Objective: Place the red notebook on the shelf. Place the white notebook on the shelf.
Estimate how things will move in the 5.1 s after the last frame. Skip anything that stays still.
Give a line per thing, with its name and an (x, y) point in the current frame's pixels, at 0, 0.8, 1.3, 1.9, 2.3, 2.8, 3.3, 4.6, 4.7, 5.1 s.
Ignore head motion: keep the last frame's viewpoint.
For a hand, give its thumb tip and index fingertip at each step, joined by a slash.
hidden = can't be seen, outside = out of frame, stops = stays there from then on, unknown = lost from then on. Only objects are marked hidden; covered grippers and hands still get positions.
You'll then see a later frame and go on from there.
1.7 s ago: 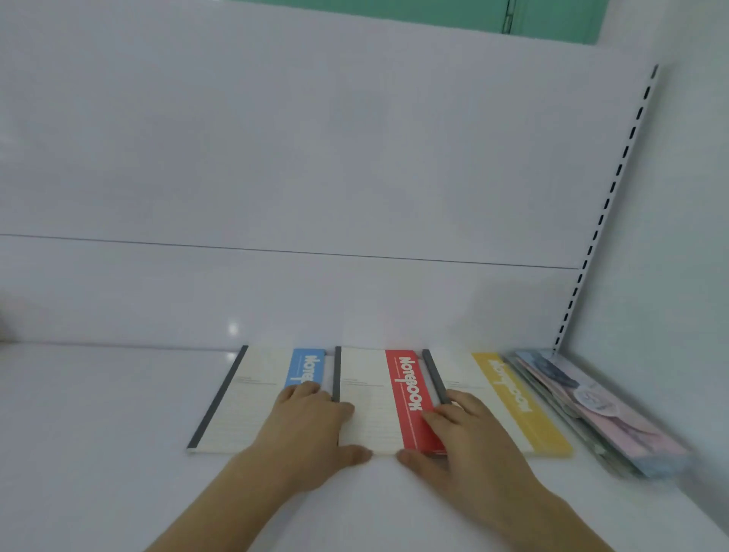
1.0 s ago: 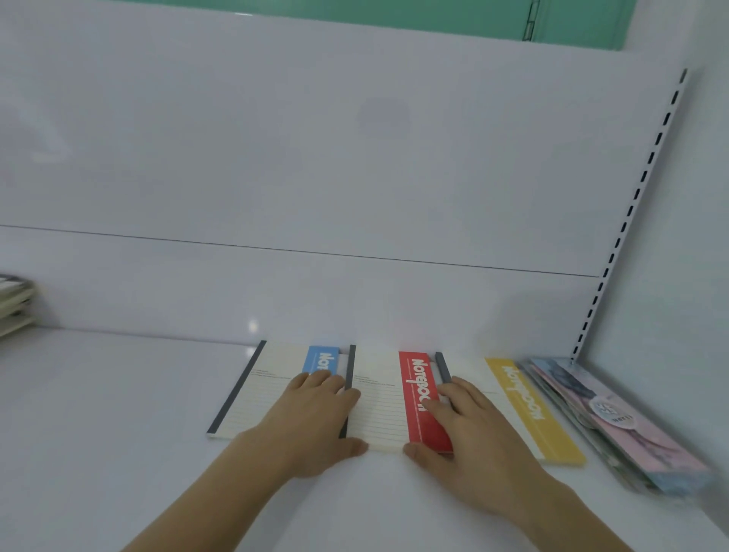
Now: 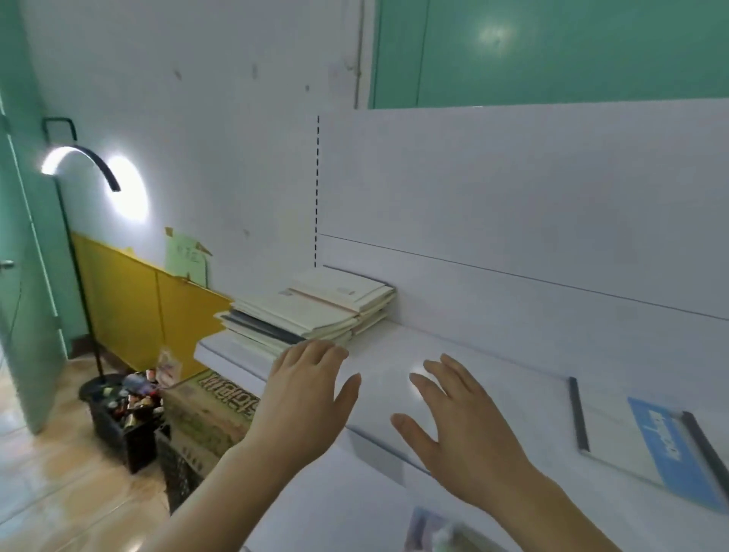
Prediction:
plain cream-white notebooks: (294, 312) (283, 294) (260, 287) (254, 232) (246, 232) (281, 258) (344, 285) (497, 386) (497, 387) (506, 388)
left hand: (359, 372)/(349, 346) (272, 308)/(271, 293) (257, 287)/(261, 289) (232, 232)/(241, 248) (233, 237)/(242, 241) (264, 267)/(272, 268) (313, 281)/(323, 275) (480, 412)/(470, 370) (476, 409)/(471, 375) (475, 405)/(471, 381)
right hand: (398, 407)/(408, 360) (272, 317)/(296, 323) (273, 275)/(279, 285) (274, 305)/(304, 286) (293, 264)/(300, 273) (303, 206)/(299, 194) (360, 305)/(379, 293) (499, 416)/(531, 410) (503, 420)/(534, 405) (514, 417)/(541, 405)

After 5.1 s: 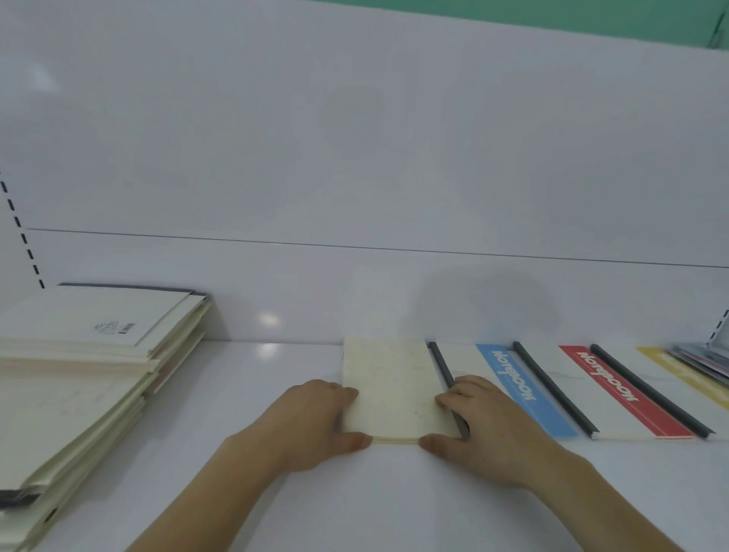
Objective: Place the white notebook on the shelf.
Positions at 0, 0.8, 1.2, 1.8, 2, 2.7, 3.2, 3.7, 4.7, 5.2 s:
speckled cream-white notebooks: (55, 415) (55, 415) (55, 415) (62, 396) (22, 383) outside outside outside (301, 372) (395, 369)
left hand: (369, 434)/(351, 395) (330, 386)/(316, 359) (107, 397)/(113, 381) outside outside outside outside outside (190, 372)/(188, 332) (364, 356)/(352, 357)
right hand: (419, 436)/(431, 396) (362, 423)/(361, 375) (137, 442)/(163, 371) outside outside outside outside outside (275, 511)/(339, 400) (435, 436)/(445, 366)

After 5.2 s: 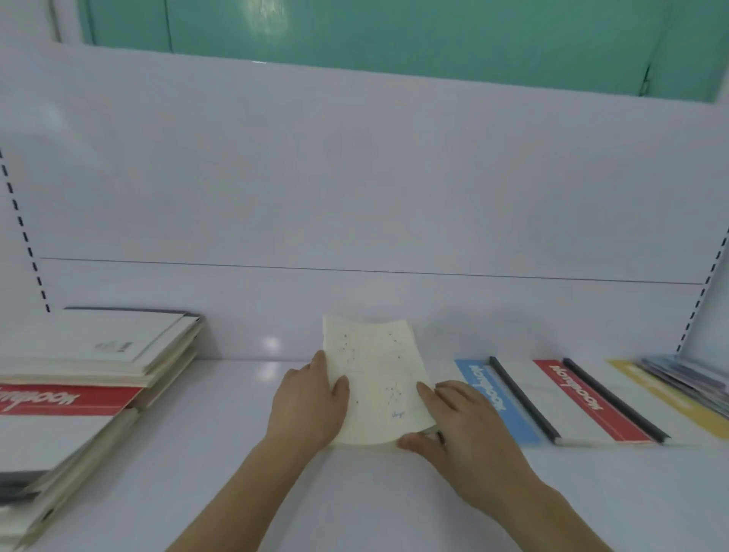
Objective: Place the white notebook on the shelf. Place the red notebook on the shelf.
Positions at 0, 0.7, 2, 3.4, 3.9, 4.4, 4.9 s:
speckled cream-white notebooks: (374, 381) (373, 395) stops
red-striped notebooks: (51, 421) (51, 421) (51, 421) outside outside outside (237, 434)
left hand: (341, 368)/(330, 369) (351, 442)/(340, 383) (118, 398)/(120, 383) outside outside outside (180, 474)/(185, 418)
right hand: (398, 435)/(415, 375) (389, 441)/(408, 404) (157, 457)/(175, 395) outside/(2, 471) outside outside outside/(278, 483)

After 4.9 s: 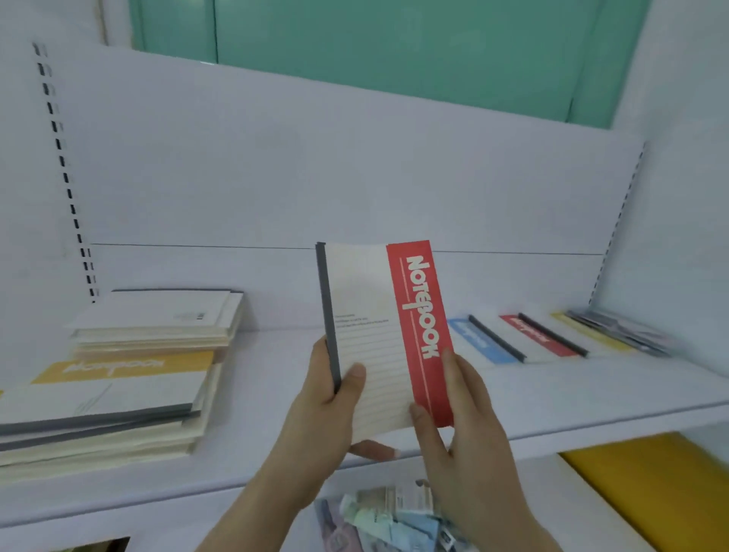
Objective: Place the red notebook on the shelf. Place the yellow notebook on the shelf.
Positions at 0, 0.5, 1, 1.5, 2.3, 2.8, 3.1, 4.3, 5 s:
red-striped notebooks: (385, 336) (607, 346) (579, 334) (531, 334) (526, 339) (519, 334) stops
yellow-striped notebooks: (108, 389) (108, 389) (108, 389) (108, 389) (108, 389) (108, 389) (108, 389) (108, 389) (120, 337)
left hand: (359, 359)/(354, 328) (586, 369)/(584, 319) (609, 367)/(569, 317) (548, 351)/(513, 345) (541, 356)/(520, 354) (554, 339)/(530, 319) (514, 348)/(492, 338) (127, 402)/(78, 368) (68, 359)/(83, 340)
right hand: (408, 402)/(441, 342) (670, 426)/(670, 373) (629, 369)/(632, 352) (576, 341)/(567, 341) (570, 353)/(549, 336) (576, 347)/(555, 336) (544, 359)/(517, 353) (158, 408)/(168, 385) (82, 417)/(93, 396)

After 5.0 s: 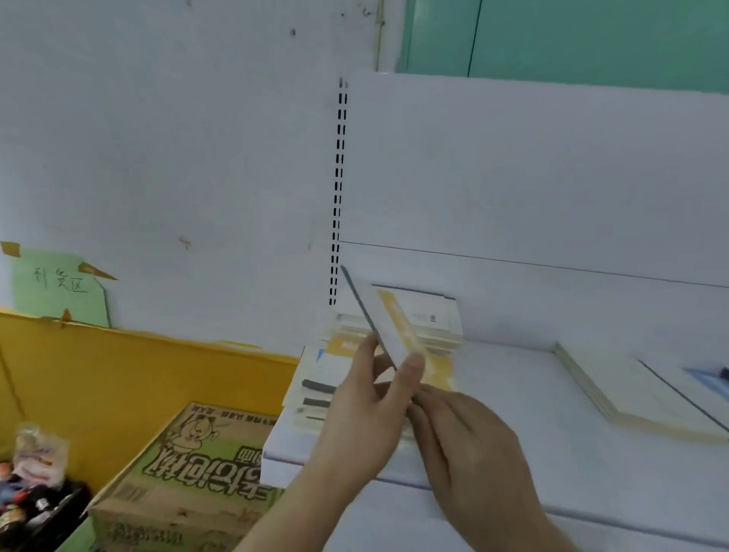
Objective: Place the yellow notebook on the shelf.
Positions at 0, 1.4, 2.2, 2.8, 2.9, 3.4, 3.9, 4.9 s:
yellow-striped notebooks: (387, 330) (414, 336) outside outside outside outside outside outside
left hand: (415, 353)/(400, 334) (366, 344)/(373, 322) outside outside outside outside outside outside
right hand: (421, 406)/(411, 385) (408, 418)/(415, 371) outside outside outside outside outside outside

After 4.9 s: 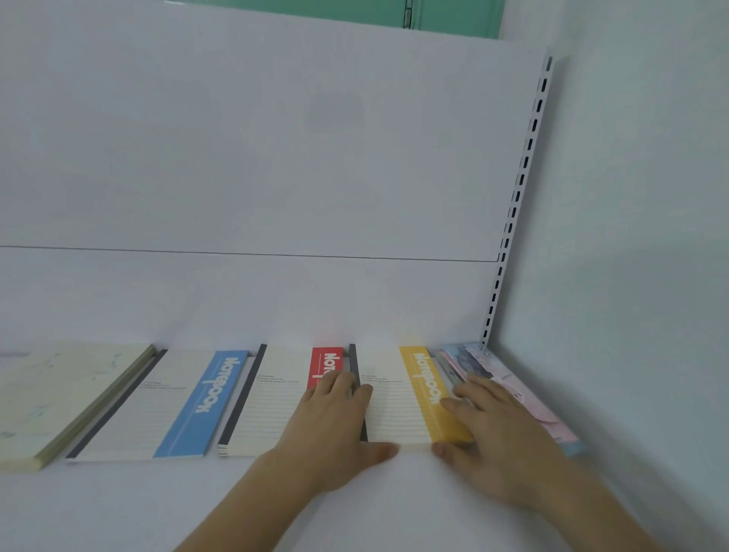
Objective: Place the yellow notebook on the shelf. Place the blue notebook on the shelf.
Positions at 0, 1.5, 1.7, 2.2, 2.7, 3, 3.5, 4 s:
yellow-striped notebooks: (404, 395) hidden hidden hidden hidden hidden hidden (380, 394)
left hand: (396, 437)/(372, 380) outside outside outside outside outside outside outside
right hand: (435, 443)/(435, 398) outside outside outside outside outside outside outside

